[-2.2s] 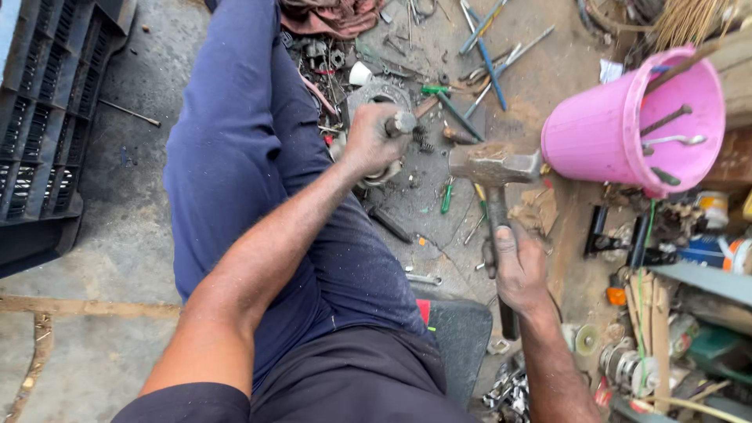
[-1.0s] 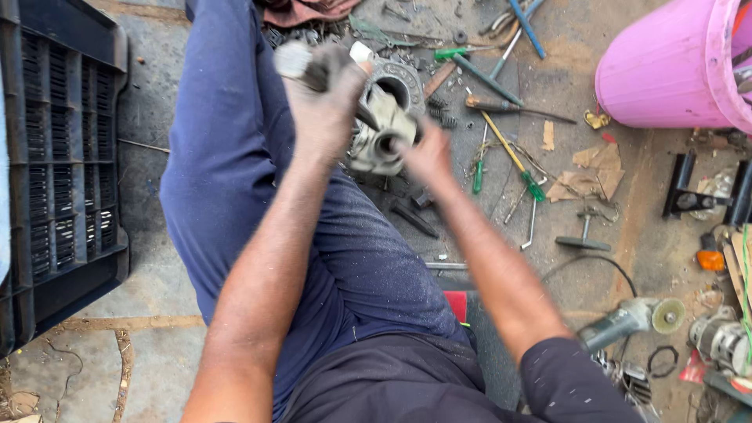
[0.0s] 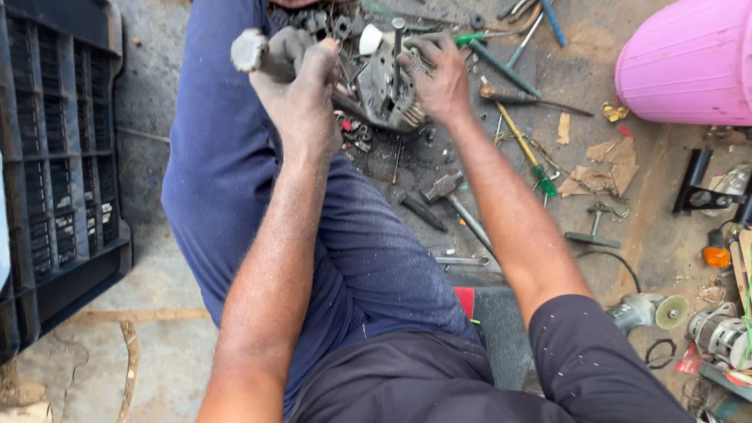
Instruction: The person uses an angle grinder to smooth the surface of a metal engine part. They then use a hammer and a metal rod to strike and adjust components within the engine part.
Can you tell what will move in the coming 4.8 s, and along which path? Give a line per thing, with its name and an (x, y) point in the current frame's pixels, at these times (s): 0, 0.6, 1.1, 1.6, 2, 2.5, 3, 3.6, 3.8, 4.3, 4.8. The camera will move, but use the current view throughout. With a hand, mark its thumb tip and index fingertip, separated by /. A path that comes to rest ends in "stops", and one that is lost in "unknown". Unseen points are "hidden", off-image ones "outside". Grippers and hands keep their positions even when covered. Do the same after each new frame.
short sledge hammer: (464, 214) (464, 214) (464, 214) (464, 214) (464, 214) (465, 213) (581, 255) (745, 396) outside (536, 251) (441, 209)
steel chisel rod with mushroomed head: (303, 80) (313, 90) (322, 93) (376, 84) (397, 90) (459, 126) (456, 116) (466, 108) (472, 110) (450, 139) (376, 109)
finned engine cylinder head with stud: (395, 89) (415, 71) (402, 93) (405, 80) stops
left hand: (328, 46)/(305, 82) (336, 55)/(312, 88) (343, 60)/(321, 89) (417, 75)/(405, 90) (433, 88)/(411, 106) (506, 116)/(469, 127) (483, 118)/(480, 113) (487, 116)/(479, 107) (488, 121)/(485, 106) (463, 143)/(453, 136) (411, 94)/(401, 113)
right hand: (397, 65)/(410, 51) (422, 23)/(423, 25) (393, 47)/(410, 53) (449, 81)/(456, 65) (477, 161)/(481, 149) (448, 220)/(464, 217) (540, 239)/(533, 229) (587, 233)/(580, 229) (549, 227)/(553, 224) (543, 240)/(531, 242) (436, 209)/(454, 224)

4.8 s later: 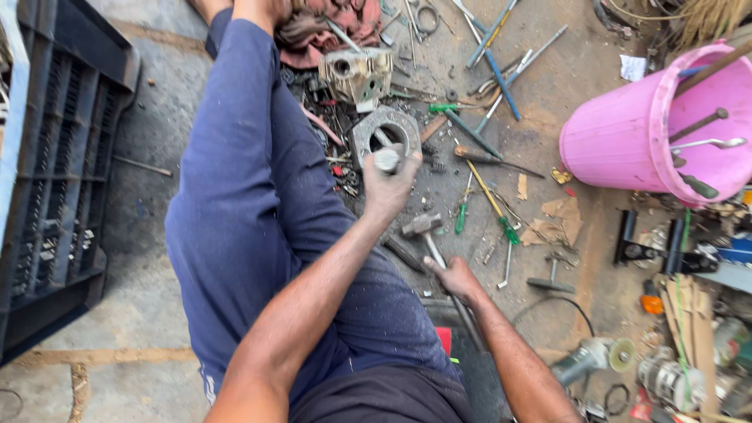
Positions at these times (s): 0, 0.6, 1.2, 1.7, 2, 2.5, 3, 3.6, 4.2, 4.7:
short sledge hammer: (437, 256) (464, 230) (464, 230) (464, 230) (464, 230) (464, 230) (464, 230) (464, 230) (443, 239) (526, 221)
steel chisel rod with mushroomed head: (387, 165) (257, 79) (263, 90) (281, 99) (299, 110) (369, 127) (396, 104) (431, 129) (446, 178) (442, 169)
finned engine cylinder head with stud: (356, 76) (351, 48) (393, 112) (393, 128) stops
left hand: (417, 155)/(408, 169) (278, 48)/(256, 79) (276, 59)/(256, 88) (290, 69)/(270, 96) (306, 83)/(289, 104) (386, 117)/(368, 131) (424, 107)/(405, 115) (459, 141)/(442, 133) (479, 194)/(464, 179) (474, 181)/(465, 166)
right hand: (427, 259)/(442, 274) (341, 62)/(380, 48) (380, 152)/(419, 132) (382, 174)/(422, 153) (388, 192)/(422, 173) (391, 203)/(405, 189) (406, 220)/(416, 209) (426, 257)/(449, 248) (427, 258)/(432, 256) (502, 258)/(510, 248)

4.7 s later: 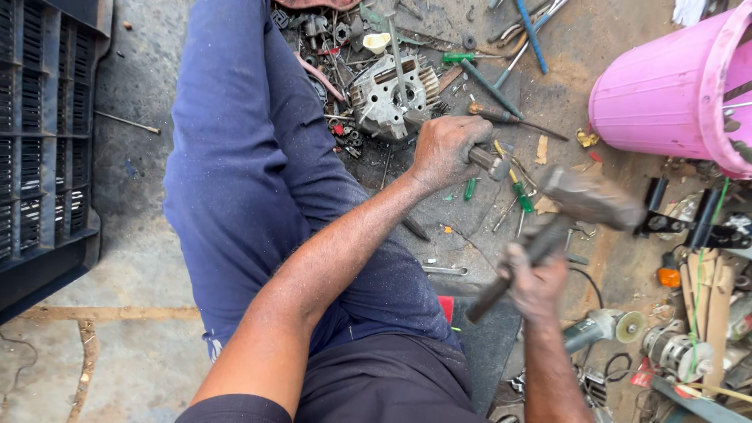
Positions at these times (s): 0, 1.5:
short sledge hammer: (552, 235) (451, 254)
left hand: (491, 159)/(482, 141) (458, 152)/(458, 141)
right hand: (516, 246)/(526, 234) (446, 240)/(452, 257)

